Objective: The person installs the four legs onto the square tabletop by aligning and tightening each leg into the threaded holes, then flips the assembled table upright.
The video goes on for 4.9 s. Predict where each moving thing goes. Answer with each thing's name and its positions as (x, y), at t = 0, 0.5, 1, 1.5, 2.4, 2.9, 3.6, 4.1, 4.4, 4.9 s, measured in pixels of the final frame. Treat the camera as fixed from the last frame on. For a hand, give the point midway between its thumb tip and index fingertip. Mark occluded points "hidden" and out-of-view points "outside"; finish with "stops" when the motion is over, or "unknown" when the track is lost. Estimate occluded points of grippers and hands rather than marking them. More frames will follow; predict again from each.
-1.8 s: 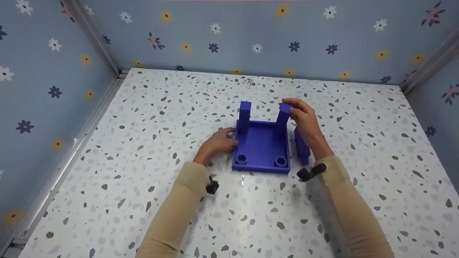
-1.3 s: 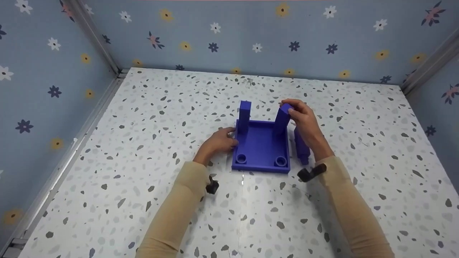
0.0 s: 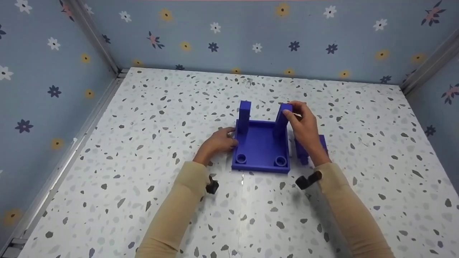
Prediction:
right hand: (281, 104) (281, 104) (281, 105) (282, 106) (298, 103) (304, 111) (320, 118) (316, 127) (311, 133) (313, 135)

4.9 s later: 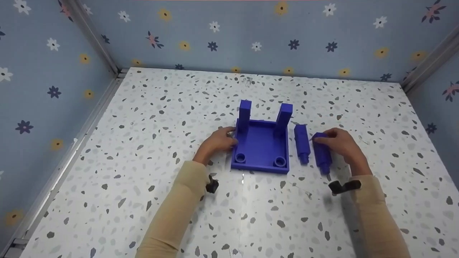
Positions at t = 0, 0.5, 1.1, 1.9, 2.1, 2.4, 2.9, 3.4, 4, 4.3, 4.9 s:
blue square table leg: (322, 153) (323, 151) (321, 143) (316, 136) (313, 135) (304, 134) (289, 135) (272, 136) (251, 140) (244, 142) (241, 144)
right hand: (314, 133) (318, 131) (320, 122) (317, 114) (314, 113) (305, 112) (289, 114) (271, 118) (251, 125) (244, 128) (240, 131)

